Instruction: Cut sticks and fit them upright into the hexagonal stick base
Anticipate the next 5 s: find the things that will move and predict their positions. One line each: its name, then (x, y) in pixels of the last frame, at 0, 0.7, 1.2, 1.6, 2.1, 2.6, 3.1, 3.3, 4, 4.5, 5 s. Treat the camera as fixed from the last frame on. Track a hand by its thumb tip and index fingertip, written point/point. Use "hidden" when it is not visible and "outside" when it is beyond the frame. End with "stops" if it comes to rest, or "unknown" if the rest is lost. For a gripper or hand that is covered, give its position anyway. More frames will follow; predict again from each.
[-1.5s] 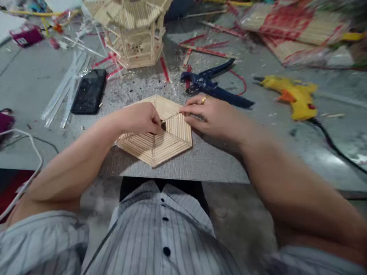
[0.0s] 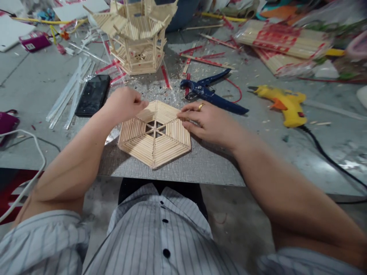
hexagonal stick base: (155, 133) (155, 136) (151, 134) (146, 130) (146, 130) (147, 136) (151, 144) stops
left hand: (146, 104)/(136, 113) (145, 111)/(144, 109) (149, 106)/(151, 104) (133, 95)/(135, 95) (135, 99)/(133, 97) (141, 92)/(143, 96) (148, 92)/(148, 101) (149, 93)/(149, 101) (150, 95)/(149, 105) (150, 94)/(150, 103) (146, 91)/(148, 101)
right hand: (182, 122)/(174, 119) (184, 131)/(178, 120) (178, 156)/(164, 128) (166, 157)/(158, 129) (163, 159)/(159, 131) (164, 168)/(160, 150) (168, 152)/(162, 142) (170, 144)/(165, 142) (168, 159)/(158, 155) (169, 152)/(159, 149) (174, 131)/(168, 131)

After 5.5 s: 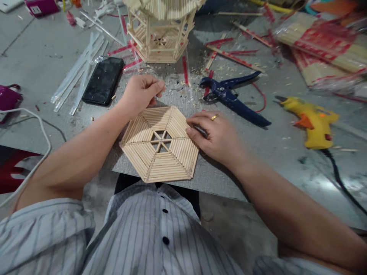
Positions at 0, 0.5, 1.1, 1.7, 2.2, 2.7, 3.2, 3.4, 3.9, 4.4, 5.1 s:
hexagonal stick base: (161, 143) (160, 142) (179, 109) (204, 79) (210, 72) (192, 84) (193, 86) (194, 86) (178, 92) (169, 115) (173, 124)
left hand: (162, 83)/(161, 94) (157, 91)/(156, 97) (135, 43)/(143, 58) (167, 73)/(162, 78) (166, 72)/(164, 76) (161, 65)/(163, 74) (164, 67)/(165, 78) (164, 68)/(165, 77) (155, 72)/(155, 74) (149, 98)/(132, 104) (148, 89)/(147, 93)
right hand: (187, 130)/(183, 125) (182, 125)/(184, 127) (220, 89)/(223, 83) (247, 81)/(241, 75) (260, 83)/(258, 70) (229, 89)/(224, 83) (192, 114)/(184, 107) (191, 116)/(183, 106) (218, 101)/(208, 96) (261, 60)/(257, 64) (288, 24)/(283, 25)

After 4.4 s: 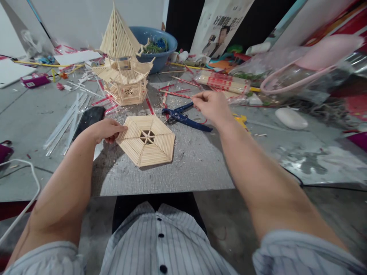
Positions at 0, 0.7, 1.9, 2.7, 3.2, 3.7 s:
hexagonal stick base: (147, 140) (151, 146) stops
left hand: (130, 131)/(118, 137) (129, 125)/(129, 127) (133, 130)/(134, 131) (145, 132)/(145, 133) (146, 136)/(147, 139) (147, 136)/(148, 137)
right hand: (191, 100)/(190, 102) (198, 81)/(197, 81) (155, 110)/(152, 112) (158, 149)/(147, 142) (156, 150)/(148, 143) (156, 149)/(152, 153)

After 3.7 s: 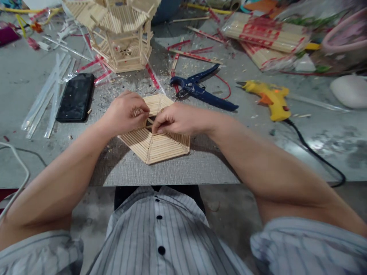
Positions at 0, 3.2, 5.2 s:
left hand: (146, 115)/(148, 116) (127, 98)/(131, 104) (126, 99)/(129, 103)
right hand: (158, 133)/(152, 137) (176, 36)/(169, 42) outside

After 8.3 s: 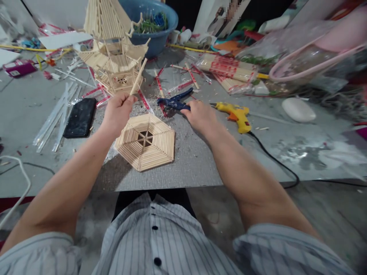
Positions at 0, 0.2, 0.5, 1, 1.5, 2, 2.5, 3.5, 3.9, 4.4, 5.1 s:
blue cutter: (177, 102) (182, 83) (184, 79) (184, 86) (215, 74) (209, 82) (228, 76) (189, 84) (165, 112) (159, 117) (160, 119)
long wooden stick: (135, 84) (127, 84) (136, 89) (159, 110) (153, 112) (165, 123) (172, 120) (144, 76) (158, 73) (166, 87) (166, 81)
left hand: (133, 98)/(136, 104) (134, 102)/(135, 99) (138, 106)/(137, 103) (157, 123)/(150, 133) (150, 120)/(150, 123) (160, 132)/(158, 136) (161, 137)/(159, 142) (141, 110)/(141, 114) (145, 110)/(144, 115) (146, 120)/(144, 124) (147, 117)/(144, 125)
right hand: (182, 110)/(184, 107) (187, 96)/(187, 99) (187, 101)/(185, 107) (179, 106)/(170, 109) (181, 102)/(185, 100) (176, 106)/(178, 106) (191, 96)/(195, 94) (177, 109)/(182, 92) (167, 125)/(165, 104) (168, 131)/(161, 113) (169, 132)/(164, 120)

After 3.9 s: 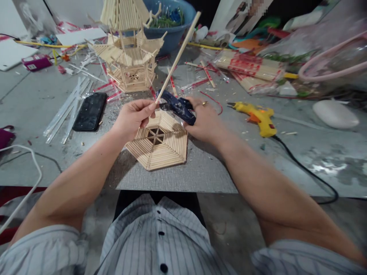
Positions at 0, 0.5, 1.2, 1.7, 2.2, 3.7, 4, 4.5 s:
blue cutter: (179, 108) (172, 113) (173, 115) (171, 113) (174, 111) (174, 113) (173, 112) (176, 114)
long wooden stick: (177, 60) (184, 78) (185, 71) (174, 76) (166, 86) (165, 92) stops
left hand: (158, 103)/(156, 109) (157, 115)/(156, 119) (159, 111)/(155, 119) (156, 113)/(156, 117) (154, 108)/(154, 115) (153, 108)/(150, 117) stops
right hand: (179, 122)/(179, 99) (180, 128)/(174, 109) (181, 130)/(176, 117) (176, 128)/(179, 125) (174, 123)/(183, 126) (164, 122)/(177, 124) (164, 119)/(177, 125) (167, 121)/(180, 125)

